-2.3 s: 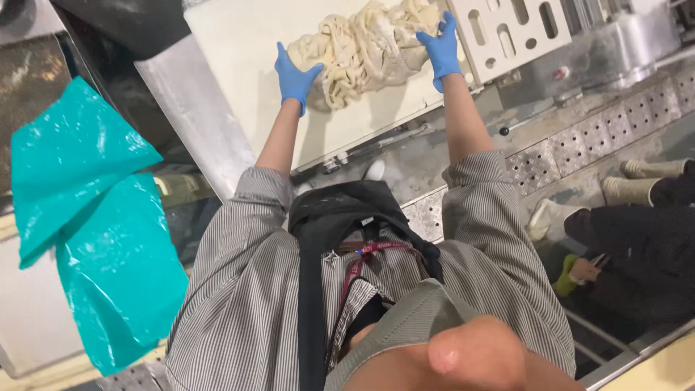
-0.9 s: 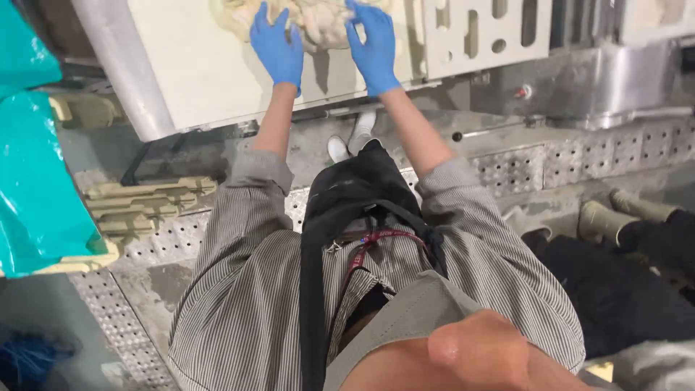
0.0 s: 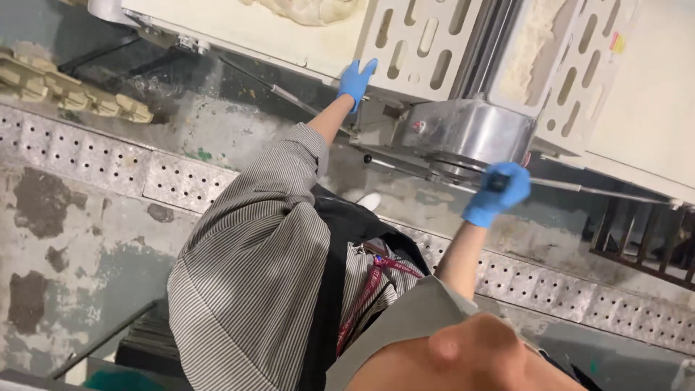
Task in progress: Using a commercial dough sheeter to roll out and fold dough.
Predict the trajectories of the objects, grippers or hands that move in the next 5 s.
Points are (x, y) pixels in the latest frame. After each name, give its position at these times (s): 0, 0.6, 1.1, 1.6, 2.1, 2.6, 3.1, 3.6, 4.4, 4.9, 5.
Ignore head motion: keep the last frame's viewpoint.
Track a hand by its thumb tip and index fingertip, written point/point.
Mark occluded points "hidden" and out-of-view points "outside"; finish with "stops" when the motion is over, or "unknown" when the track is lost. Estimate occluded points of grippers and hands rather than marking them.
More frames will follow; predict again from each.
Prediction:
thickness lever with large black ball knob: (497, 181) (355, 130) (355, 130) (355, 130) (355, 130) (355, 130) (355, 130) (355, 130) (277, 55) (317, 1) outside
metal direction control bar with small black end knobs: (426, 177) (426, 177) (391, 163) (387, 155) (384, 149) (381, 147) (378, 153) (378, 158) (343, 138) (356, 126) (359, 123)
left hand: (376, 60)/(357, 58) (368, 60)/(352, 55) (320, 42)/(313, 49) unknown
right hand: (517, 171)/(499, 171) (440, 194)/(438, 187) (425, 188)/(449, 166) (416, 185)/(433, 160) (418, 184)/(432, 162) (417, 183)/(432, 163) (417, 186)/(434, 169) (421, 189)/(434, 175) (390, 173)/(395, 157) (398, 153)/(406, 154) (415, 138)/(422, 138)

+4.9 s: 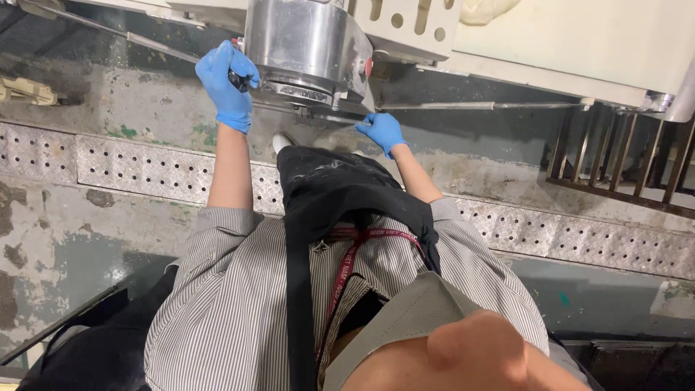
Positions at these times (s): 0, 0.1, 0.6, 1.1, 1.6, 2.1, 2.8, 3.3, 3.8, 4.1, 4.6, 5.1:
thickness lever with large black ball knob: (239, 78) (238, 72) (237, 70) (233, 68) (259, 81) (292, 93) (289, 92) (288, 91) (308, 93) (330, 101) (329, 96) (324, 94)
left hand: (224, 44)/(238, 71) (223, 39)/(237, 66) (218, 27)/(235, 55) (220, 31)/(238, 58) (268, 49)/(278, 73) (324, 101)/(334, 69) (317, 105)/(337, 83) (318, 106)/(338, 78) (334, 97)/(337, 79) (346, 105)/(336, 90) (343, 93)/(340, 84) (332, 91)/(341, 79)
right hand: (357, 123)/(366, 123) (373, 105)/(380, 103) (449, 23)/(442, 28) (359, 107)/(366, 113) (357, 128)/(363, 115) (351, 124)/(356, 105) (349, 136)/(355, 107) (351, 133)/(357, 106) (354, 127)/(362, 122) (356, 124)/(368, 125) (360, 118)/(368, 119) (360, 120)/(367, 118)

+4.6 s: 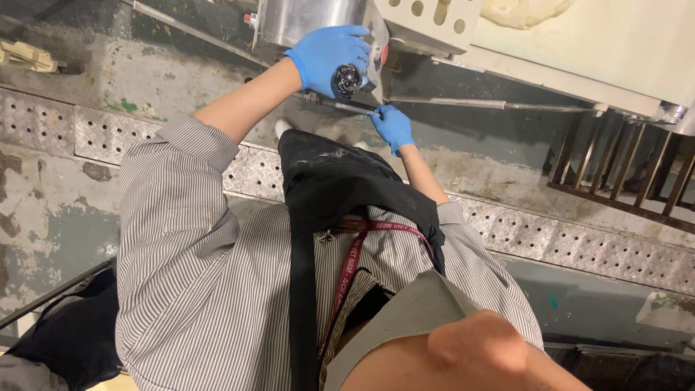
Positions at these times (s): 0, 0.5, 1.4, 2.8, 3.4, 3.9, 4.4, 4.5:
thickness lever with large black ball knob: (346, 79) (340, 78) (338, 81) (306, 118) (241, 143) stops
metal direction control bar with small black end knobs: (320, 100) (317, 101) (315, 99) (286, 107) (253, 131) stops
left hand: (357, 84)/(355, 74) (346, 80)/(356, 70) (347, 82)/(354, 73) (322, 115)/(327, 92) (327, 124)/(327, 112) (367, 70)/(345, 40) (344, 58)/(319, 38) (347, 60)/(318, 43)
right hand: (370, 114)/(377, 116) (369, 115)/(376, 114) (370, 117)/(376, 110) (368, 129)/(364, 120) (495, 37)/(461, 16) (479, 44)/(507, 20) (507, 38)/(553, 10) (505, 37)/(546, 7)

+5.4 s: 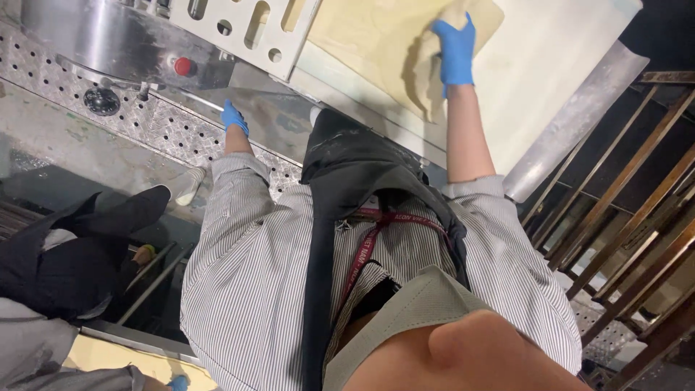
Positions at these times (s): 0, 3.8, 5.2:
pale dough: (407, 43) (528, 8) (318, 26)
metal direction control bar with small black end knobs: (168, 89) hidden (183, 82)
right hand: (434, 27)/(442, 12) (463, 39)/(461, 21) (323, 54)/(342, 49)

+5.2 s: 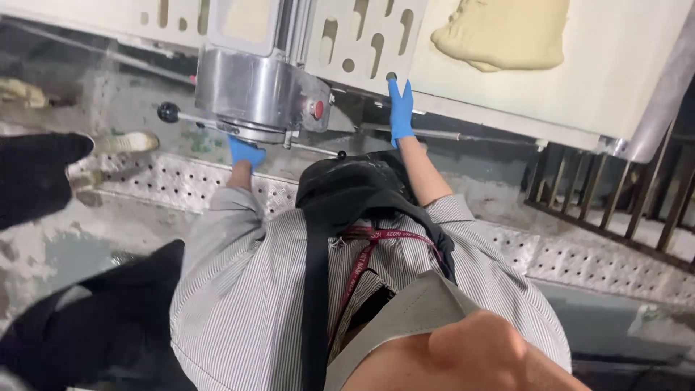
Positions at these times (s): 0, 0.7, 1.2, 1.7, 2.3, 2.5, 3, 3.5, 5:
thickness lever with large black ball knob: (168, 112) (168, 112) (168, 112) (168, 112) (168, 112) (175, 91) (180, 20) (207, 24) (194, 107)
metal direction control bar with small black end knobs: (277, 142) (276, 137) (251, 157) (253, 163) (302, 143) (301, 139) (294, 129) (295, 126) (298, 119)
left hand: (259, 130)/(246, 111) (265, 127)/(257, 110) (261, 107)/(251, 89) (238, 99)/(236, 85) (221, 111)/(226, 97) (179, 111)/(196, 91) (193, 77)/(209, 95) (204, 59)/(217, 84) (281, 81)/(278, 58)
right hand: (391, 79)/(404, 68) (404, 76)/(400, 70) (378, 102)/(380, 97) (369, 109)/(364, 111) (358, 143)/(364, 143) (350, 158)/(351, 144) (342, 157)/(345, 130) (343, 158)/(346, 129) (352, 136)/(357, 131)

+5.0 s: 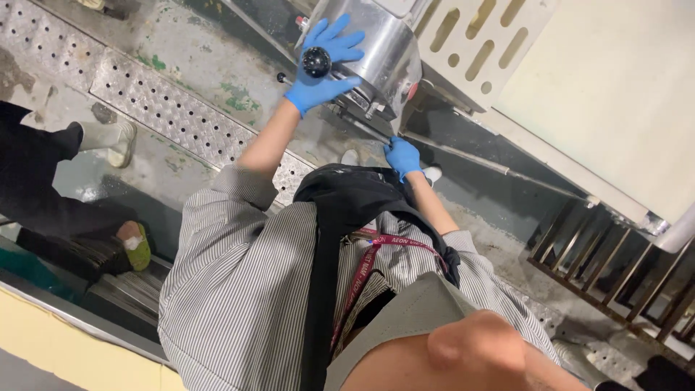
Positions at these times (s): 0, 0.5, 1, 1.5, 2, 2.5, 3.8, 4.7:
thickness lever with large black ball knob: (316, 62) (291, 61) (302, 63) (332, 90) (354, 97) (360, 98) (392, 113) (388, 113)
left hand: (351, 70)/(357, 47) (351, 77)/(352, 59) (354, 78)/(355, 63) (363, 99)/(378, 90) (371, 111)/(391, 102) (370, 110)/(392, 104) (391, 125)/(393, 114) (389, 120)/(395, 117)
right hand: (384, 147)/(390, 143) (381, 142)/(387, 137) (381, 144)/(387, 140) (374, 157)/(385, 129) (374, 155)/(384, 130) (371, 153)/(383, 131) (378, 151)/(385, 145) (389, 153)/(390, 145)

